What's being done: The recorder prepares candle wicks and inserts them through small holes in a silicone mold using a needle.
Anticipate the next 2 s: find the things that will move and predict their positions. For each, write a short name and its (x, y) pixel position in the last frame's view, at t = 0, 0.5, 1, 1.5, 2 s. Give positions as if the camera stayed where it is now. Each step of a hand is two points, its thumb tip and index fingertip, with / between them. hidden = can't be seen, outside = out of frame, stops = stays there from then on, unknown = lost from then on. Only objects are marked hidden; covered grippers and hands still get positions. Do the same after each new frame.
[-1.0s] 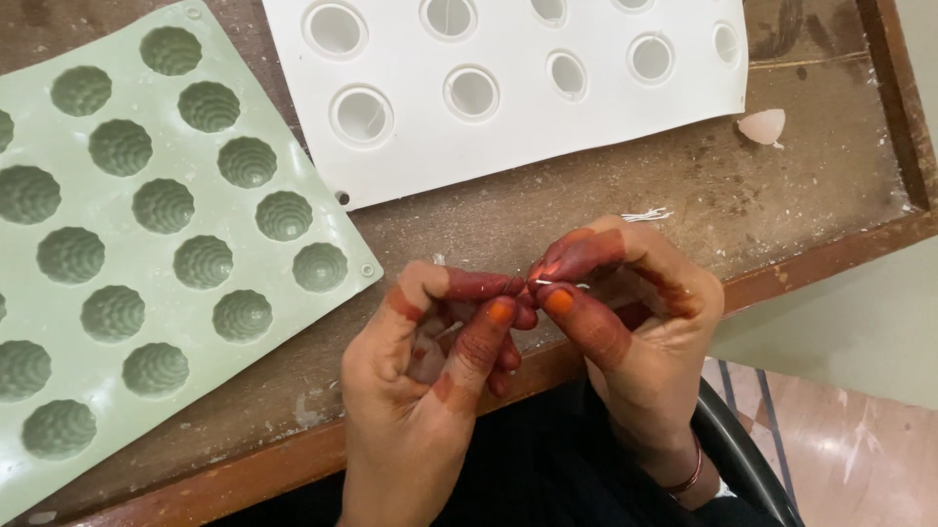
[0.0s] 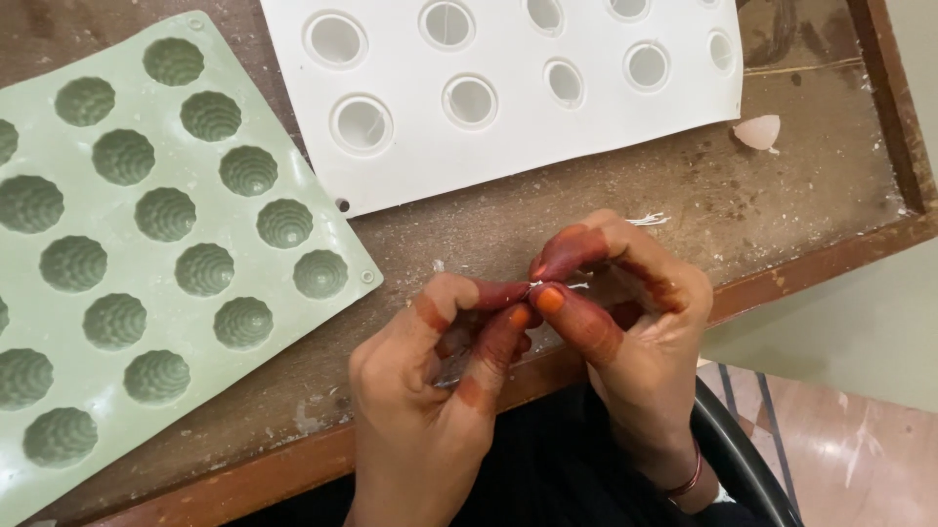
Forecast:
thin metal needle: hidden (563, 323) (575, 308) (575, 303) (563, 306)
left hand: (520, 318)/(513, 303) (199, 495)/(291, 412) (101, 487)/(28, 418) (264, 356)/(44, 295) (488, 322)/(334, 190)
right hand: (540, 291)/(549, 284) (626, 270)/(610, 257) (632, 254)/(612, 251) (631, 248)/(614, 241) (626, 254)/(609, 242)

